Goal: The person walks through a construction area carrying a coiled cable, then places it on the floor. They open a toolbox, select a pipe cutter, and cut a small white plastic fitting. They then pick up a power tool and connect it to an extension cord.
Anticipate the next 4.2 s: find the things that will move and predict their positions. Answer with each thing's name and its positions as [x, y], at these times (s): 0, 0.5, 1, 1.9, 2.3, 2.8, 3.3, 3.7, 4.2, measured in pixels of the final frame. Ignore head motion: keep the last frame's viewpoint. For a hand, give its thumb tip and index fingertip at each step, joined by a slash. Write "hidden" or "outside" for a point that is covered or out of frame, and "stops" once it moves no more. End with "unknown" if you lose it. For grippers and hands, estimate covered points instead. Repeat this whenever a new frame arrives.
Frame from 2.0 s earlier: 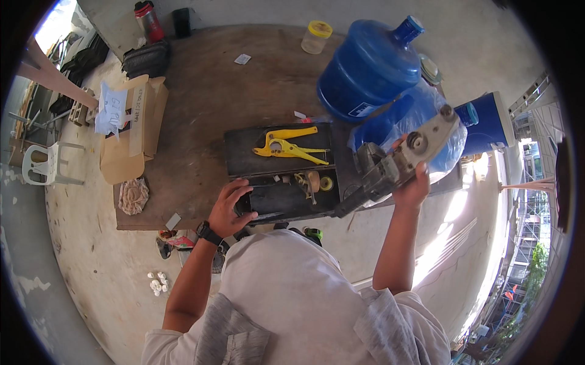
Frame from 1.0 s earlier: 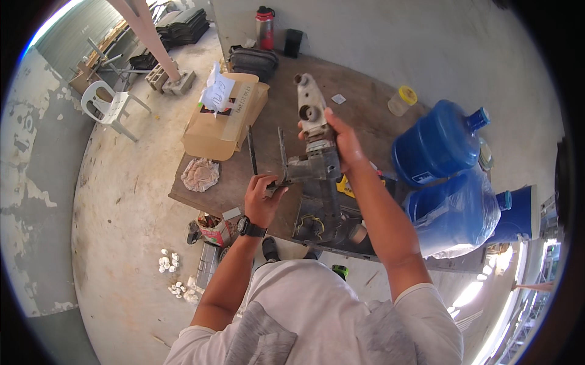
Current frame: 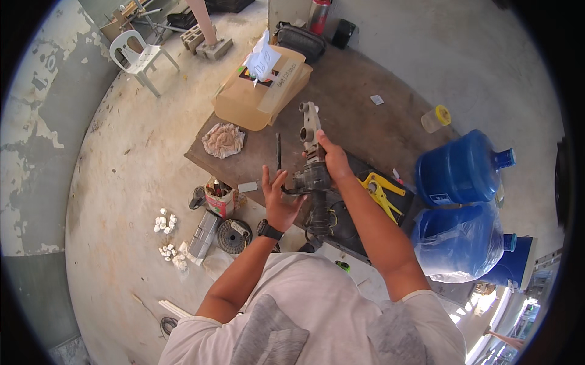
pipe fusion welding tool with cord: [315, 173] [290, 184] [294, 179] [289, 188] [289, 188] [289, 188] [289, 188] [293, 182] [283, 187]
black metal U-shaped stand: [285, 180] [280, 182] [285, 180] [298, 197] [298, 197] [298, 197] [298, 197] [297, 193] [289, 197]
small metal heating socket: [303, 108] [322, 143] [321, 148] [322, 149] [322, 149] [322, 149] [322, 149] [322, 149] [318, 157]
large metal heating socket: [305, 135] [312, 161] [311, 164] [310, 166] [310, 166] [310, 166] [310, 166] [310, 165] [304, 174]
left hand: [302, 195]/[285, 172] [276, 201]/[273, 188] [278, 199]/[270, 188] [281, 251]/[307, 251] [250, 289]/[251, 283] [268, 274]/[261, 269] [255, 222]/[249, 215] [290, 207]/[273, 189] [273, 215]/[264, 199]
right hand: [320, 131]/[308, 141] [304, 157]/[300, 164] [301, 172]/[306, 175] [314, 286]/[314, 280] [333, 267]/[328, 262] [358, 215]/[358, 215] [362, 223]/[360, 219] [366, 227]/[365, 227] [361, 240]/[359, 234]

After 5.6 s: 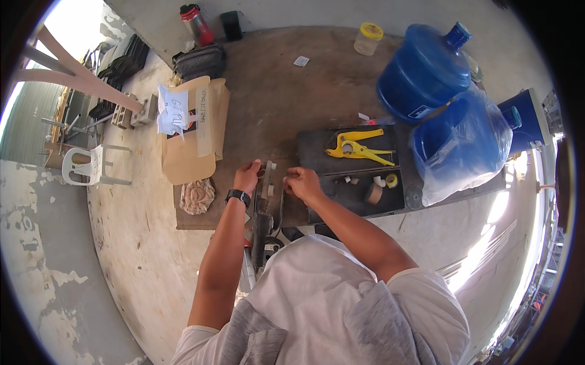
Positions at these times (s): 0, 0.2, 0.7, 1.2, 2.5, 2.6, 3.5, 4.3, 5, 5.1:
thin metal hex key: [284, 179] [280, 174] [277, 171] [278, 170] hidden hidden [276, 176] [271, 171] [275, 158] [273, 167]
left hand: [258, 160]/[260, 162] [263, 160]/[265, 160] [260, 162]/[262, 161] [262, 162]/[263, 163] [270, 153]/[266, 165] [271, 154]/[268, 164] [262, 153]/[259, 168] [258, 156]/[253, 174] [259, 165]/[262, 169] [259, 160]/[262, 171]
right hand: [286, 182]/[288, 178] [280, 175]/[282, 171] [275, 172]/[275, 170] [275, 177]/[278, 174] [284, 179]/[286, 178] [286, 174]/[285, 170] [275, 181]/[278, 186] [271, 176]/[272, 184] [274, 162]/[271, 165] [274, 166]/[273, 171]

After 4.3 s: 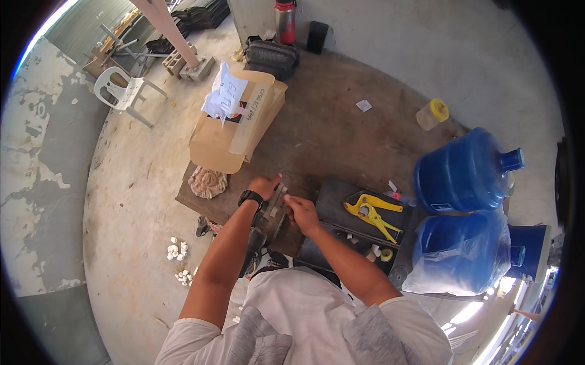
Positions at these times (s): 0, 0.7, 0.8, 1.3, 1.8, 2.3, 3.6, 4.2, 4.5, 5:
small metal heating socket: [284, 190] [284, 190] [284, 190] [284, 190] [284, 190] [284, 190] [283, 190] [297, 200] [294, 214] [322, 230]
thin metal hex key: [287, 194] [296, 184] [291, 192] [297, 180] [297, 185] [299, 182] [292, 190] hidden hidden hidden
left hand: [282, 174]/[269, 186] [279, 183]/[280, 186] [281, 178]/[279, 188] [280, 174]/[273, 186] [278, 173]/[270, 185] [277, 170]/[269, 186] [278, 185]/[274, 180] [279, 188]/[284, 192] [282, 196]/[281, 207] [307, 214]/[308, 214]
right hand: [285, 200]/[282, 207] [295, 187]/[290, 188] [293, 193]/[289, 195] [307, 174]/[294, 181] [308, 176]/[293, 185] [309, 176]/[295, 185] [289, 189]/[286, 190] [297, 203]/[297, 196] [294, 217]/[297, 207] [318, 231]/[320, 224]

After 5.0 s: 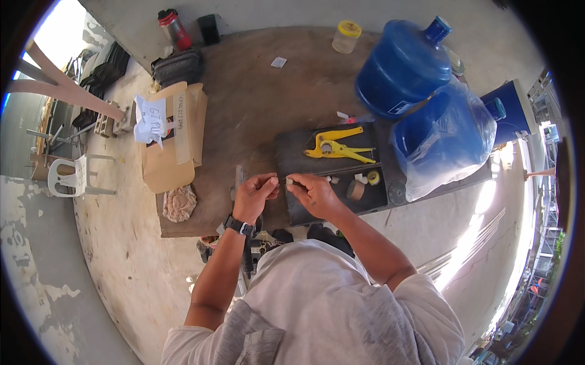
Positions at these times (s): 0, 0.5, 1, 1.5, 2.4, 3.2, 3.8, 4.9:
small metal heating socket: [290, 182] [334, 175] [349, 180] [347, 184] [345, 187] [345, 183] [337, 190] [326, 192]
left hand: [273, 179]/[275, 179] [307, 167]/[316, 159] [330, 177]/[327, 167] [336, 192]/[323, 178] [332, 192]/[324, 179] [332, 188]/[330, 185] [334, 195]/[325, 185] [322, 191]/[320, 193]
right hand: [290, 188]/[290, 181] [335, 177]/[327, 178] [349, 187]/[344, 178] [348, 188]/[345, 178] [348, 193]/[343, 184] [348, 190]/[341, 183] [342, 191]/[334, 186] [333, 194]/[332, 193]

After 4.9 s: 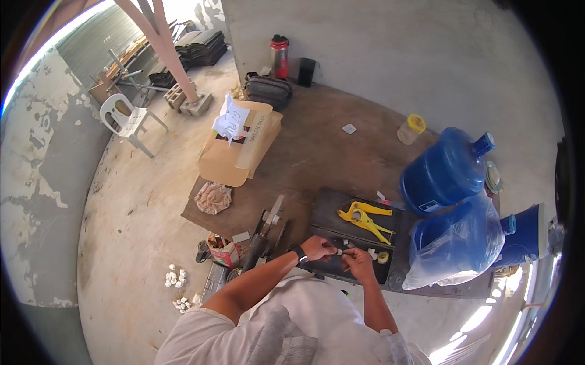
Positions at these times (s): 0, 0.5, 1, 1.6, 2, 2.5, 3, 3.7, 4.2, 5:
thin metal hex key: hidden hidden hidden [361, 244] [310, 235] [284, 224] stops
left hand: [336, 249]/[334, 250] [338, 256]/[336, 255] [338, 258]/[332, 250] [337, 249]/[332, 241] [285, 228]/[282, 226] [263, 217]/[263, 216] [270, 216]/[269, 215] [267, 215]/[268, 216] [267, 221]/[271, 212] [271, 208]/[262, 223]
right hand: [344, 255]/[343, 255] [347, 258]/[345, 259] [343, 255]/[341, 258] [362, 242]/[360, 242] [312, 239]/[311, 238] [282, 225]/[282, 227] [284, 224]/[283, 226] [280, 228]/[281, 227] [282, 228]/[279, 232] [286, 222]/[282, 229]

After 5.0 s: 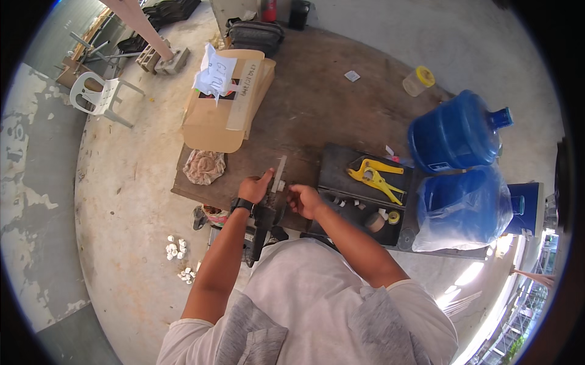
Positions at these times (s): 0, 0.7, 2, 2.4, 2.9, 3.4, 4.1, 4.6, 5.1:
large metal heating socket: [281, 185] [281, 185] [281, 185] [281, 185] [281, 185] [282, 186] [298, 166] [295, 164] [290, 163]
left hand: [271, 170]/[262, 186] [269, 170]/[260, 187] [266, 168]/[261, 186] [262, 166]/[260, 181] [264, 167]/[262, 182] [263, 167]/[263, 181] [267, 159]/[267, 164] [272, 152]/[268, 156] [272, 150]/[270, 158]
right hand: [290, 183]/[286, 191] [296, 178]/[289, 178] [290, 194]/[287, 190] [286, 198]/[282, 201] [287, 190]/[287, 190] [282, 190]/[283, 185] [294, 173]/[297, 166] [289, 168]/[289, 166] [292, 166]/[290, 166]

